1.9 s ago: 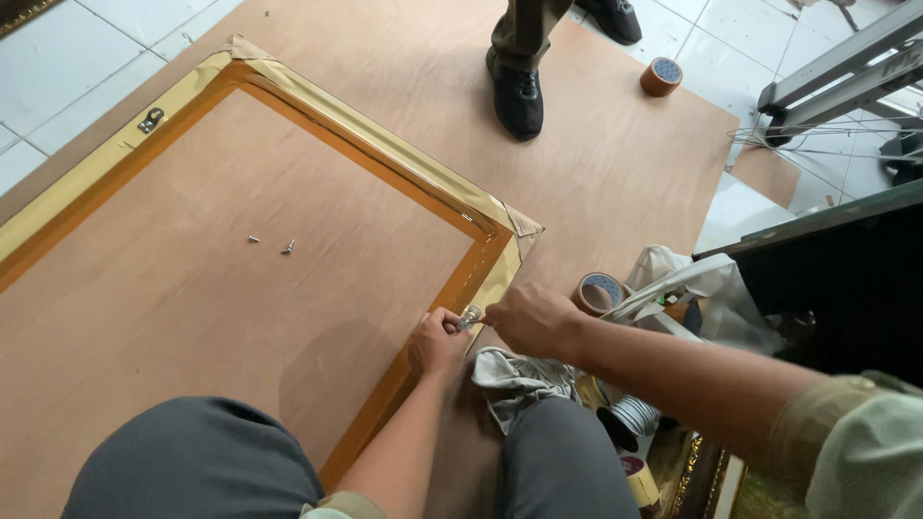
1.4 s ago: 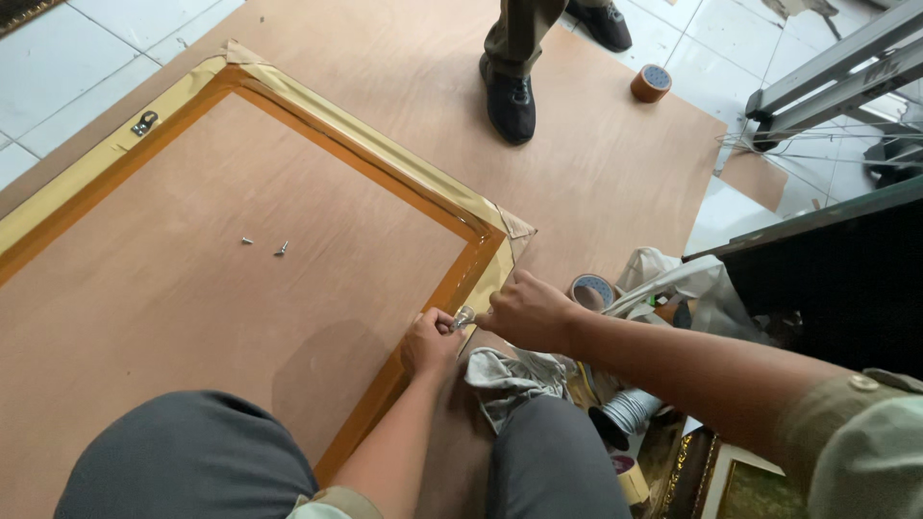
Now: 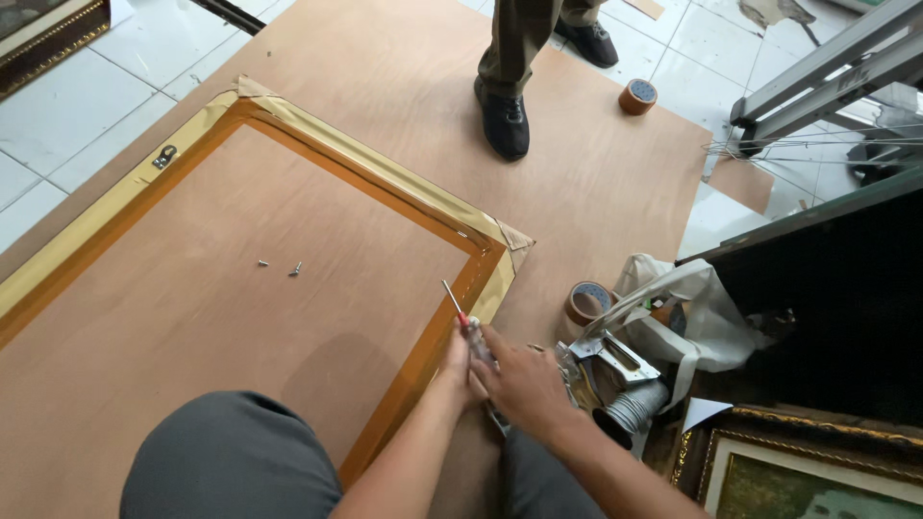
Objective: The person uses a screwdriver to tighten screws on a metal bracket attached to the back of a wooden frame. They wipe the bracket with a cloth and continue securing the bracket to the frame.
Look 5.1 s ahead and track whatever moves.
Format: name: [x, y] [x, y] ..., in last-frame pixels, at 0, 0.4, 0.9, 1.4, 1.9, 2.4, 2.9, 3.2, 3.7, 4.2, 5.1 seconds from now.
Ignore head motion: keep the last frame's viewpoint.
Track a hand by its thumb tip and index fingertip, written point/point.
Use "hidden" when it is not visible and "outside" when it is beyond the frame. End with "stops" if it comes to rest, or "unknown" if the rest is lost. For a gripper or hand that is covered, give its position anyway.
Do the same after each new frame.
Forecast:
red-collared screwdriver: [469, 326] [461, 350] [436, 344] [464, 351] [473, 345] [482, 343] [503, 346] [502, 336] [497, 333] [491, 334] [482, 331]
off-white cloth rag: [499, 415] [499, 415] [494, 395] [520, 399] [515, 404] [514, 388] [499, 401] stops
left hand: [459, 311]/[499, 341] [435, 319]/[467, 354] [419, 335]/[444, 351] [455, 325]/[474, 334] [462, 323]/[482, 328] [505, 347]/[516, 347] [496, 332]/[508, 342] [464, 363]/[457, 336] [471, 381]/[465, 339] [470, 388]/[466, 339] [463, 393]/[467, 339]
right hand: [473, 360]/[478, 328] [540, 346]/[498, 334] [507, 357]/[504, 354] [549, 337]/[542, 328] [540, 327]/[531, 342] [518, 379]/[518, 362] [508, 358]/[518, 343] [512, 344]/[521, 339] [509, 339]/[519, 338] [516, 350]/[504, 331] [504, 337]/[494, 331]

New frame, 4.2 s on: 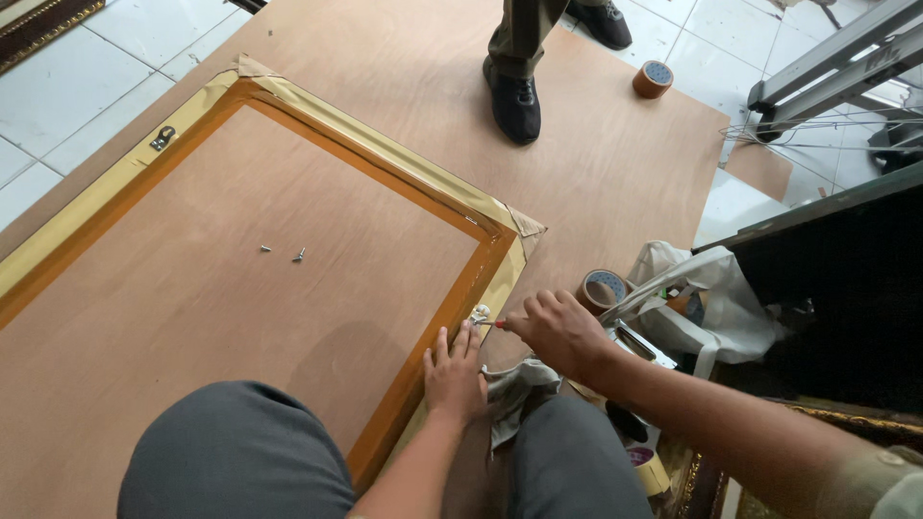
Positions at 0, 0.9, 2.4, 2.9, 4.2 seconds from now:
red-collared screwdriver: [502, 324] [494, 322] [485, 313] stops
right hand: [528, 341]/[516, 322] [516, 328]/[505, 322] [511, 318]/[495, 307] [487, 315]/[508, 304] [493, 309]/[503, 306]

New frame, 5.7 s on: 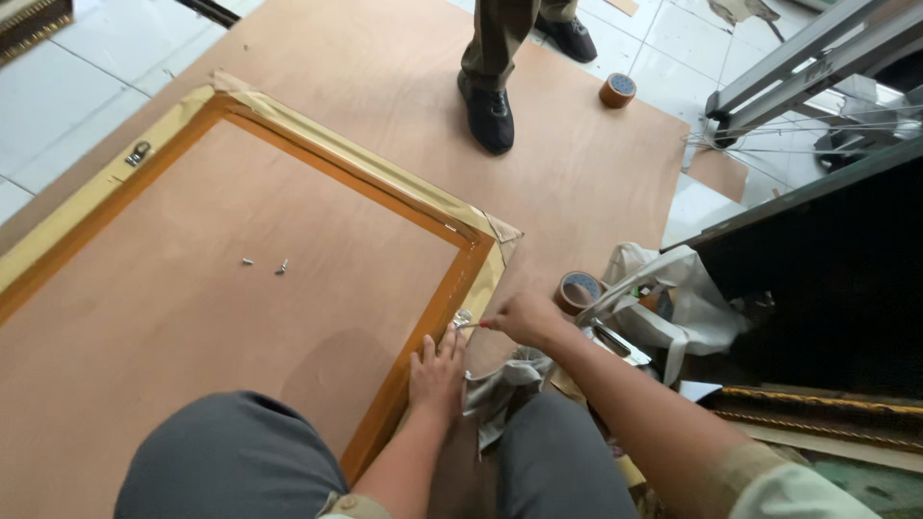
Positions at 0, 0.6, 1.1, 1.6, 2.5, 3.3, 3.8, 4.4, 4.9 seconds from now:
red-collared screwdriver: [487, 324] [520, 312] [507, 322] [473, 345] [473, 345] [487, 336] [490, 329] [493, 337] [496, 345]
small silver screw: [284, 264] [284, 264] [284, 264] hidden hidden [454, 318] [462, 326] [449, 309] [455, 311]
left hand: [460, 381]/[461, 333] [448, 383]/[453, 342] [458, 379]/[458, 334] [305, 261]/[286, 275] [279, 288]/[284, 282] [456, 307]/[449, 307] [451, 318]/[458, 320] [442, 308]/[451, 306] [452, 309]/[462, 308]
right hand: [483, 322]/[499, 326] [510, 331]/[511, 333] [503, 339]/[518, 323] [432, 282]/[429, 263] [487, 342]/[488, 326] [477, 345]/[486, 347] [481, 339]/[500, 343] [516, 349]/[512, 340] [524, 358]/[517, 366]

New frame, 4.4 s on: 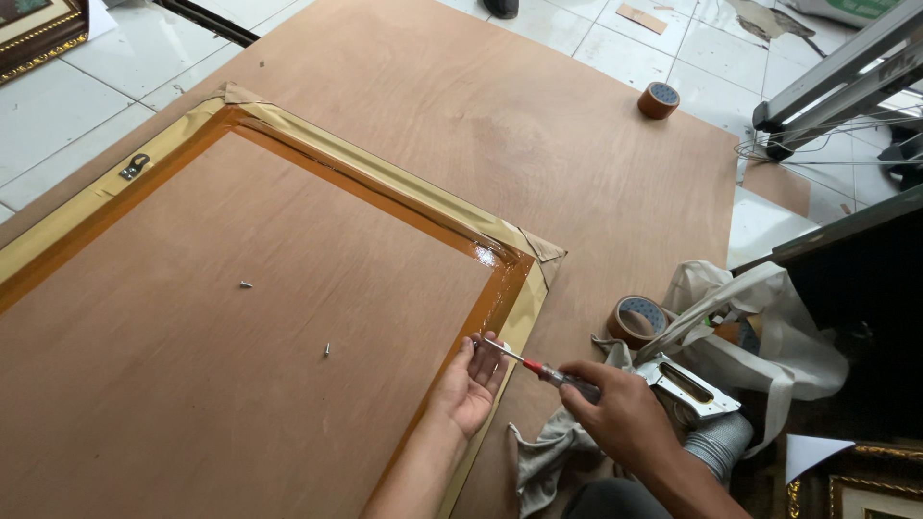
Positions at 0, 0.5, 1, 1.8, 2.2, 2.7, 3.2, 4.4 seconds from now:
red-collared screwdriver: [545, 372] [549, 383] [549, 384] [515, 367] [498, 362] [554, 341] [569, 385] [561, 395]
small silver screw: [476, 339] [483, 342] [500, 365] [499, 366] [499, 364] [500, 364] [500, 364] [508, 363]
left hand: [467, 339]/[477, 336] [479, 340]/[490, 338] [500, 359]/[518, 365] [504, 368]/[501, 362] [501, 365]/[503, 361] [484, 384]/[474, 361] [498, 364]/[502, 369] [508, 359]/[502, 357]
right hand: [565, 389]/[558, 377] [576, 400]/[566, 411] [584, 414]/[573, 382] [552, 376]/[526, 369] [536, 359]/[512, 371] [567, 346]/[565, 325] [581, 401]/[577, 381] [582, 409]/[580, 393]

